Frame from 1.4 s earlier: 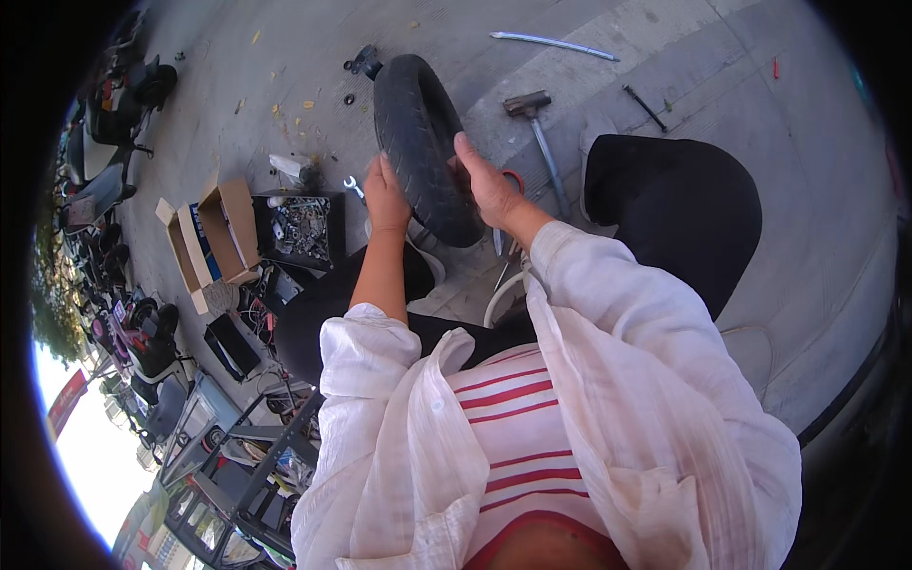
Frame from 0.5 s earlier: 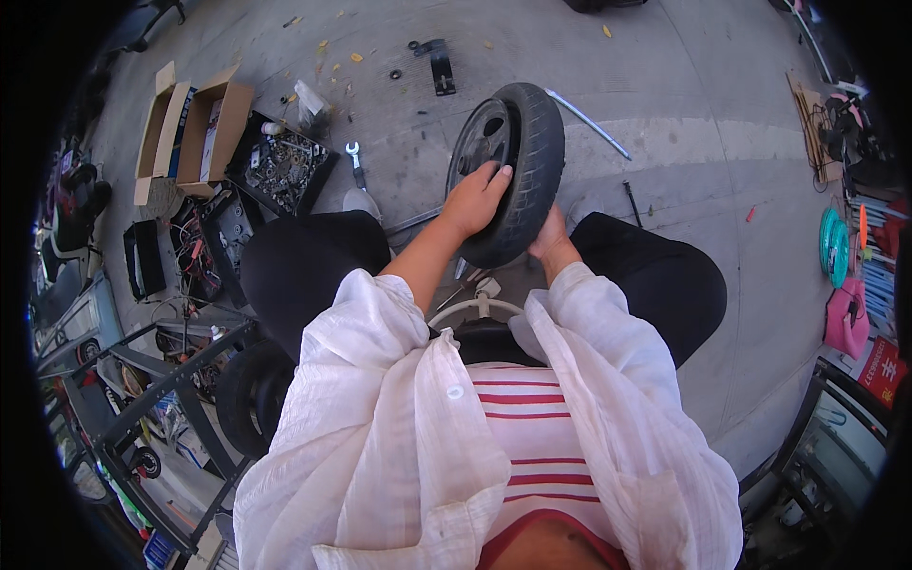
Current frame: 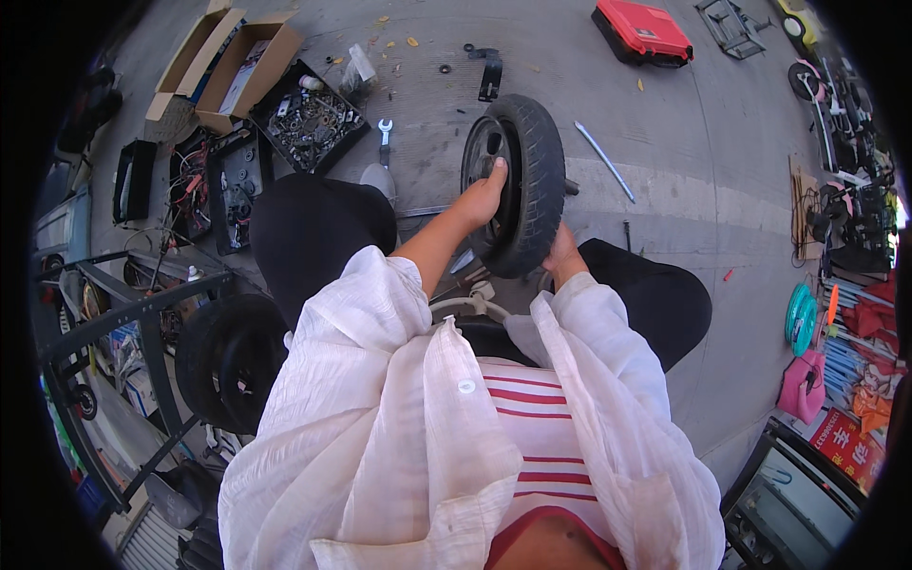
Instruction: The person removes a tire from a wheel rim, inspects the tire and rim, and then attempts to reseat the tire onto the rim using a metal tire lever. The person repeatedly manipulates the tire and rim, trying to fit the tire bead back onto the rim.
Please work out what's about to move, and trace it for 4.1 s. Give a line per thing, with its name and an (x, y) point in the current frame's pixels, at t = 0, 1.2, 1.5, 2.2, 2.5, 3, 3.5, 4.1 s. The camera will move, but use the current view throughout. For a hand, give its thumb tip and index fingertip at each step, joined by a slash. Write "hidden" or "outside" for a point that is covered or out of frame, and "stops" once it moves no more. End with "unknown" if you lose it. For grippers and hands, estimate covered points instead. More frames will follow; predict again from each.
black tire on wheel rim: (513, 185) (465, 185) (482, 211) (475, 160) (462, 168) (476, 168) stops
left hand: (502, 158)/(505, 186) (431, 155)/(460, 166) (446, 202)/(460, 208) (434, 161)/(436, 151) (437, 144)/(442, 150) (458, 149)/(441, 156) (451, 153)/(437, 157) (464, 149)/(449, 156)
right hand: (543, 208)/(524, 206) (497, 193)/(477, 205) (541, 133)/(507, 141) (528, 169)/(512, 178) (513, 161)/(499, 166) (503, 156)/(481, 165) (505, 160)/(478, 165) (499, 165)/(476, 169)

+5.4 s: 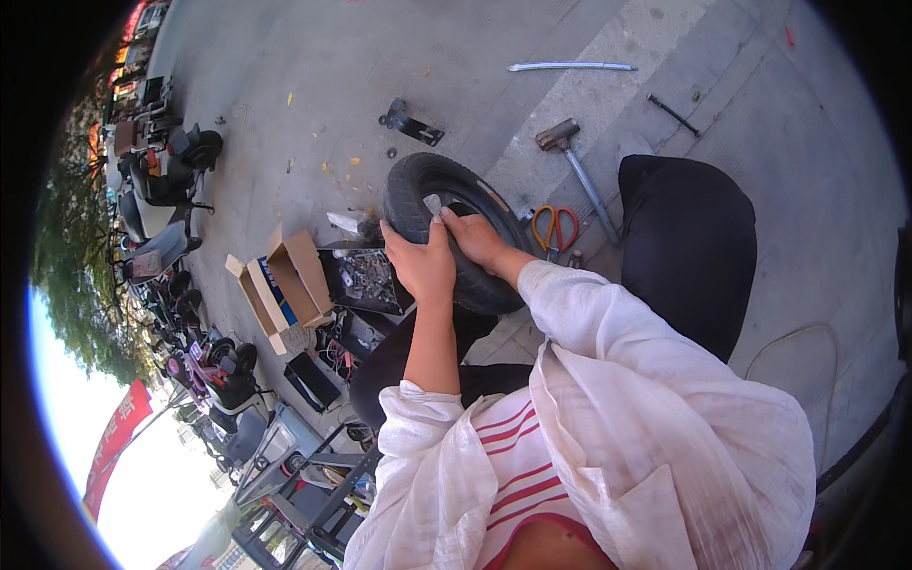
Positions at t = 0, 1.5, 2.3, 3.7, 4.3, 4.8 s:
black tire on wheel rim: (453, 228) (457, 239) (470, 234) (480, 272) (433, 230) (454, 239)
black rubber inner tube: hidden hidden hidden (456, 265) (469, 263) (522, 252)
left hand: (437, 218)/(381, 224) (457, 251)/(395, 241) (452, 250)/(398, 242) (448, 269)/(424, 263) (403, 252)/(393, 241) (432, 242)/(396, 239)
right hand: (444, 210)/(442, 238) (455, 186)/(454, 191) (504, 225)/(506, 195) (464, 270)/(463, 246) (501, 297)/(497, 271) (482, 278)/(471, 250)

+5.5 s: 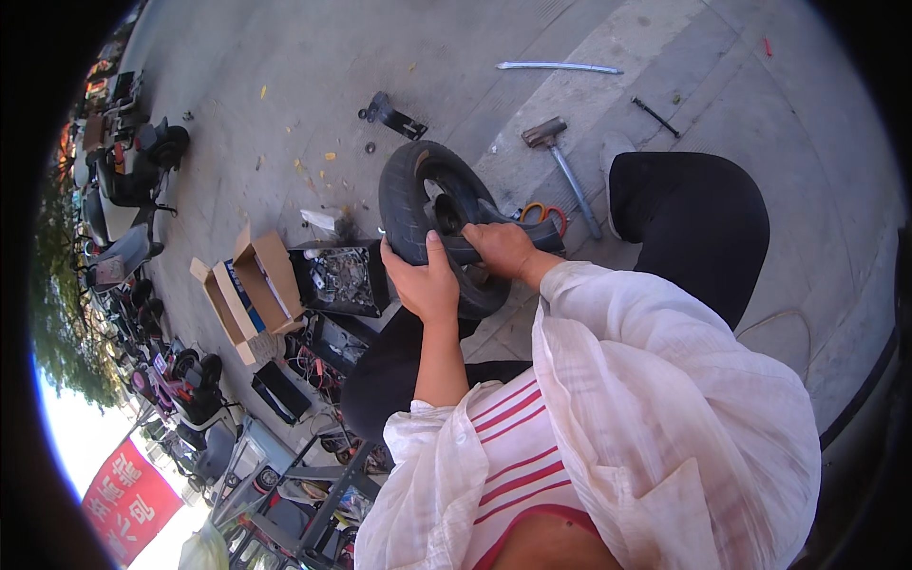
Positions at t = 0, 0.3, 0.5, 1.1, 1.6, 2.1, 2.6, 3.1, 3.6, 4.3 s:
black tire on wheel rim: (443, 225) (443, 215) (440, 212) (434, 229) (486, 252) (485, 301) (439, 255) (433, 228) (423, 212) (444, 224)
black rubber inner tube: (520, 238) (511, 225) (507, 217) (500, 226) (543, 271) (550, 295) (520, 205) (511, 194) (496, 192) (514, 200)
left hand: (433, 233)/(385, 239) (440, 228)/(391, 229) (436, 227)/(385, 229) (432, 234)/(389, 242) (524, 303)/(470, 291) (493, 301)/(435, 276) (414, 273)/(388, 250) (426, 237)/(379, 239) (391, 208)/(360, 217) (449, 252)/(401, 250)
right hand: (477, 260)/(473, 236) (490, 233)/(489, 215) (504, 221)/(506, 206) (503, 255)/(507, 224) (492, 183)/(462, 210) (473, 267)/(466, 273) (450, 284)/(441, 249) (454, 277)/(446, 245) (445, 249)/(450, 233) (462, 177)/(469, 154)

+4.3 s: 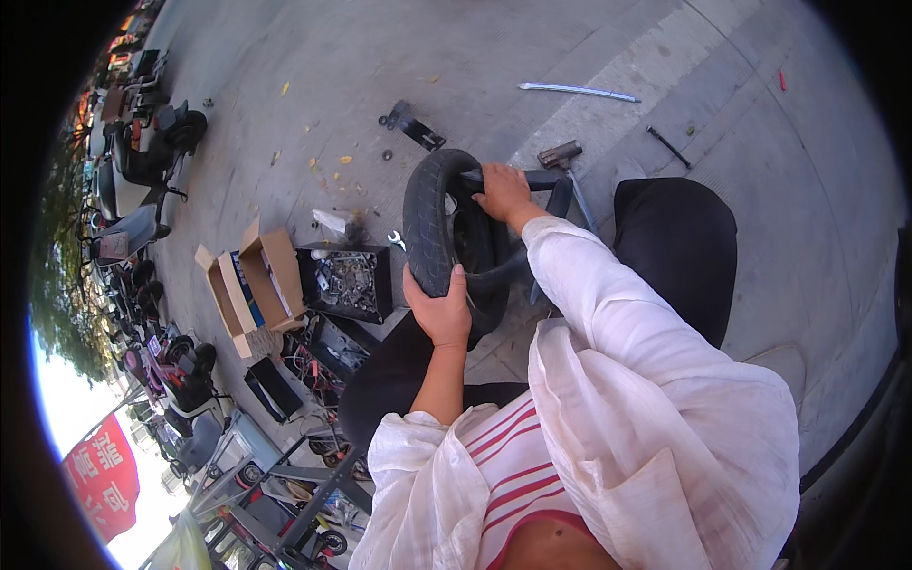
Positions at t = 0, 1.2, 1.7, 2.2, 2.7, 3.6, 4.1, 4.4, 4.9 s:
black tire on wheel rim: (455, 239) (450, 227) (449, 226) (436, 225) (451, 218) (449, 239) (445, 248) (450, 245) (453, 244)
black rubber inner tube: (524, 221) (522, 260) (501, 244) (502, 239) (503, 232) (478, 268) (481, 215) (470, 257) (472, 250)
left hand: (458, 267)/(410, 262) (439, 213)/(391, 202) (458, 252)/(408, 236) (451, 231)/(406, 219) (458, 214)/(412, 196) (451, 231)/(407, 238) (447, 236)/(404, 248) (458, 233)/(413, 244) (468, 233)/(418, 241)
right hand: (475, 195)/(484, 172) (545, 266)/(556, 249) (467, 194)/(477, 169) (464, 196)/(486, 189) (499, 205)/(510, 195) (485, 196)/(492, 180) (491, 216)/(500, 198) (499, 223)/(509, 203) (500, 223)/(510, 200)

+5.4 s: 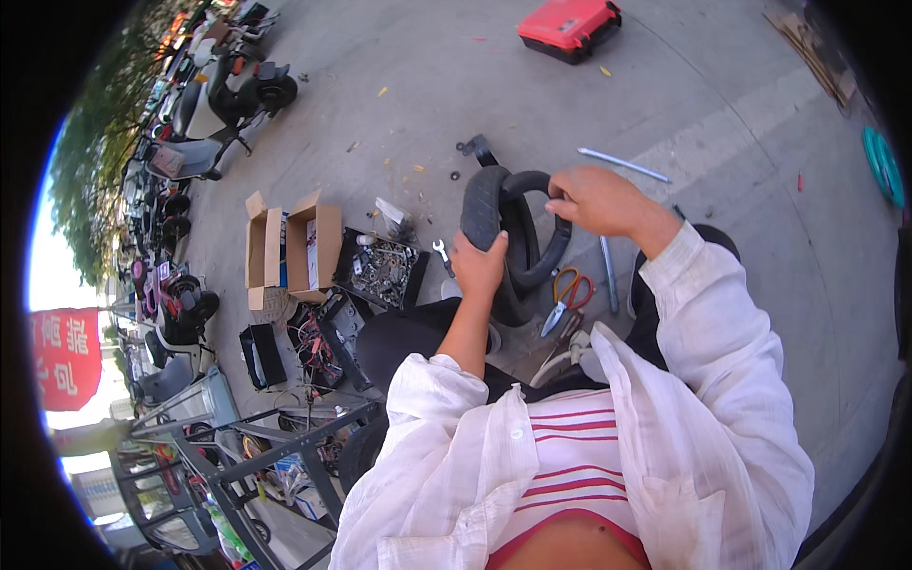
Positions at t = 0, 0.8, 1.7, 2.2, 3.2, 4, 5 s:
black tire on wheel rim: (497, 242) (491, 246) (490, 246) (490, 245) (490, 244) (479, 251) (487, 249)
black rubber inner tube: (534, 228) (560, 228) (546, 227) (544, 225) (546, 225) (597, 227) (564, 218)
left hand: (504, 237)/(463, 234) (475, 234)/(438, 233) (478, 238)/(436, 234) (479, 237)/(438, 234) (479, 237)/(438, 234) (436, 244)/(426, 243) (427, 234)/(434, 239)
right hand: (554, 206)/(564, 197) (565, 194)/(579, 188) (560, 205)/(576, 199) (559, 210)/(574, 203) (561, 213)/(574, 203) (599, 218)/(609, 209) (578, 224)/(594, 217)

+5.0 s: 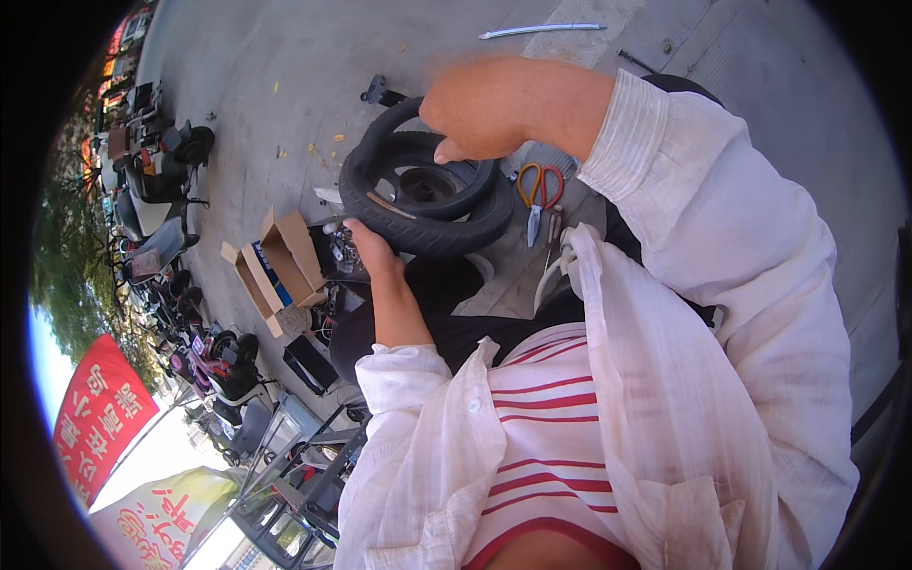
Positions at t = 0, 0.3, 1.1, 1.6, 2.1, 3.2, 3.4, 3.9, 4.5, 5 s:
black tire on wheel rim: (425, 192) (431, 190) (420, 179) (423, 178) (434, 158) (442, 185) (438, 190) (429, 198) (442, 226) (462, 224)
black rubber inner tube: (428, 160) (420, 152) (450, 136) (466, 111) (537, 88) (503, 158) (494, 153) (477, 157) (474, 170) (463, 174)
left hand: (354, 215)/(370, 210) (378, 212)/(391, 196) (376, 182)/(394, 181) (384, 175)/(393, 177) (407, 150)/(412, 154) (409, 197)/(409, 190) (397, 200)/(391, 191) (429, 205)/(392, 202) (418, 232)/(419, 227) (424, 212)/(454, 210)
right hand: (446, 158)/(470, 133) (475, 183)/(464, 167) (467, 183)/(459, 167) (485, 171)/(487, 148) (537, 134)/(548, 127) (526, 240)/(525, 214) (532, 249)/(539, 227) (455, 213)/(469, 198) (426, 182)/(426, 191) (445, 207)/(444, 212)

